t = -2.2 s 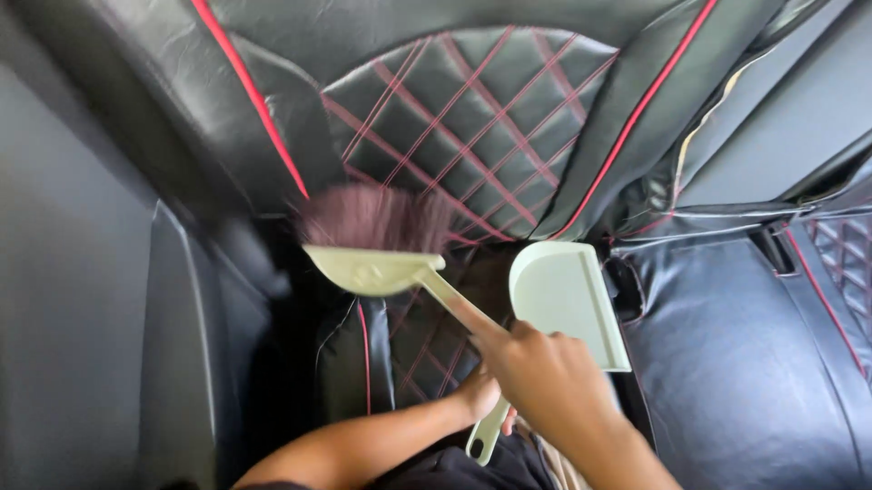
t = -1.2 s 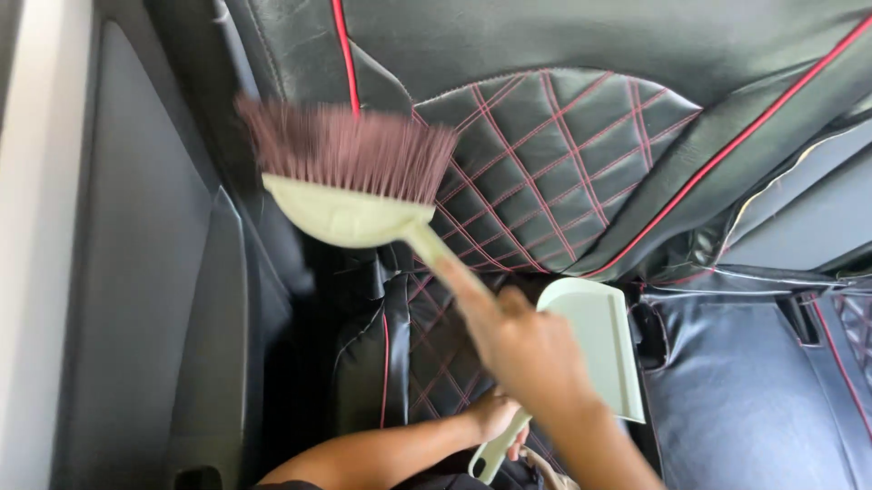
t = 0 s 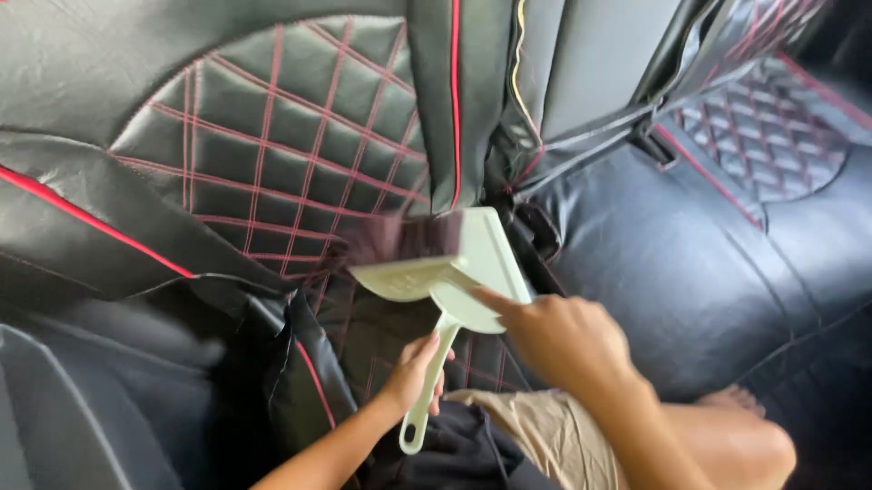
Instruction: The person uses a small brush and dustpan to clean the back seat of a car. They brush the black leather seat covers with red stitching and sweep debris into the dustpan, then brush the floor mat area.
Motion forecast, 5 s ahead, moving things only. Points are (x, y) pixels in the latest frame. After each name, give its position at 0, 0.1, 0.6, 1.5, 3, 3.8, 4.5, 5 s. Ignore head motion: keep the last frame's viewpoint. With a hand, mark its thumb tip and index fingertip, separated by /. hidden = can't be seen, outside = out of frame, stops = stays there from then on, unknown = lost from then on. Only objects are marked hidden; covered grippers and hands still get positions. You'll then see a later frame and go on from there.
pale green hand brush with maroon bristles: (409, 278) (434, 266) (491, 237) (684, 199) outside outside outside outside
pale green plastic dustpan: (471, 302) (470, 306) (467, 298) (557, 257) (846, 422) outside outside outside
left hand: (433, 336)/(450, 363) (429, 336)/(444, 361) (435, 336)/(446, 362) (515, 298)/(516, 324) (780, 333)/(733, 347) outside/(626, 487) outside outside
right hand: (511, 324)/(472, 282) (557, 330)/(523, 286) (568, 315)/(552, 275) (730, 349)/(725, 306) outside outside outside outside

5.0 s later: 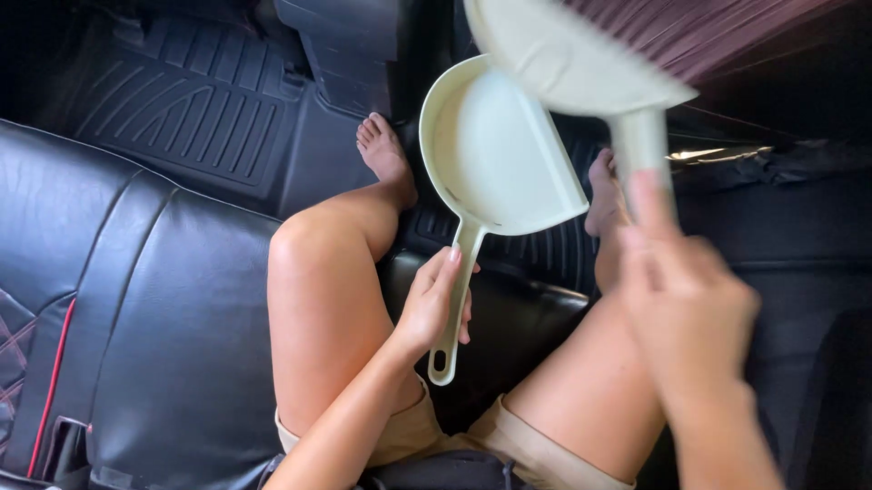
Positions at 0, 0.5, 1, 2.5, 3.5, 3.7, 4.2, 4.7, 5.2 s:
pale green hand brush with maroon bristles: (586, 65) (528, 123) (711, 104) (516, 81) (512, 162) (551, 97) (518, 160) (682, 156) outside
pale green plastic dustpan: (493, 166) (494, 194) (511, 172) (493, 190) (489, 205) (494, 186) (491, 214) (517, 213) (542, 204)
left hand: (456, 250)/(475, 277) (463, 262)/(482, 288) (472, 261)/(491, 287) (465, 267)/(484, 291) (468, 270)/(490, 292) (467, 269)/(487, 295) (469, 283)/(488, 311) (486, 280)/(502, 307) (500, 264)/(519, 296)
right hand: (631, 245)/(644, 189) (618, 273)/(618, 219) (701, 295)/(743, 257) (599, 235)/(607, 199) (579, 270)/(573, 236) (624, 266)/(627, 231) (590, 287)/(590, 251) (666, 305)/(692, 291) (816, 398)/outside

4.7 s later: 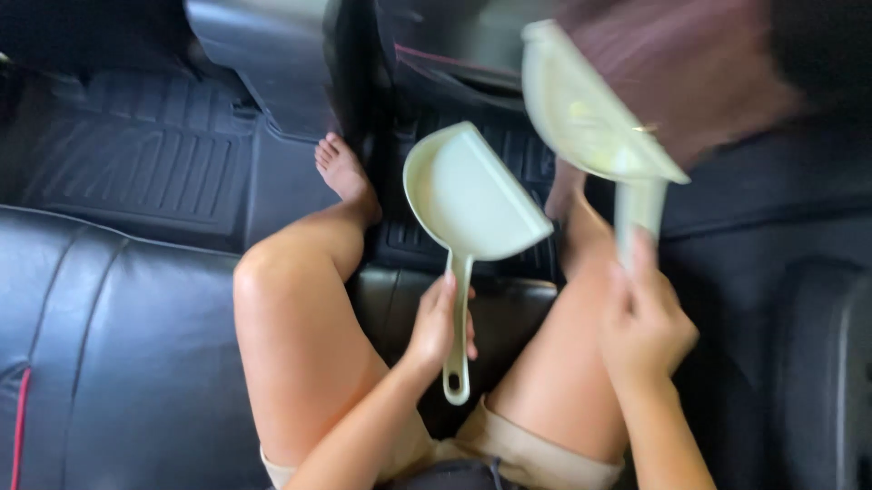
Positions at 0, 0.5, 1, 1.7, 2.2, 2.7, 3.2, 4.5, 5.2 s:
pale green hand brush with maroon bristles: (604, 129) (845, 158) (663, 153) (661, 111) (502, 113) (473, 155) (483, 188) (471, 149) (460, 162)
pale green plastic dustpan: (470, 207) (491, 194) (483, 181) (456, 178) (426, 187) (429, 197) (427, 201) (418, 168) (422, 182)
left hand: (449, 275)/(470, 300) (458, 258)/(483, 286) (452, 252)/(474, 278) (428, 256)/(456, 282) (415, 256)/(444, 274) (414, 248)/(442, 274) (417, 246)/(438, 266) (419, 219)/(443, 246) (419, 234)/(444, 258)
right hand: (613, 272)/(634, 255) (749, 335)/(803, 304) (686, 337)/(714, 305) (676, 286)/(701, 249) (596, 247)/(591, 212) (546, 249)/(542, 219) (541, 249)/(535, 228) (535, 281)/(537, 246) (525, 263)/(524, 229)

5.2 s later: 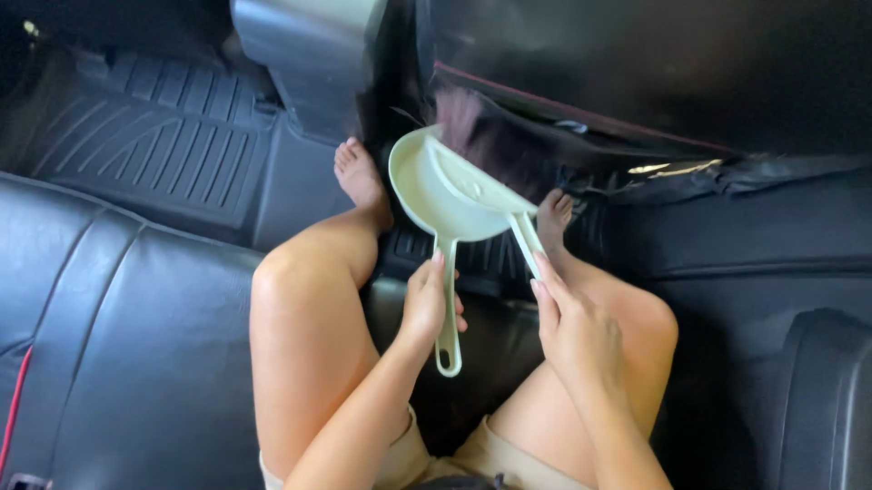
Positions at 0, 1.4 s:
pale green hand brush with maroon bristles: (485, 188) (431, 188)
pale green plastic dustpan: (443, 201) (361, 147)
left hand: (435, 253)/(456, 278) (405, 226)/(435, 250)
right hand: (540, 294)/(542, 260) (509, 315)/(505, 278)

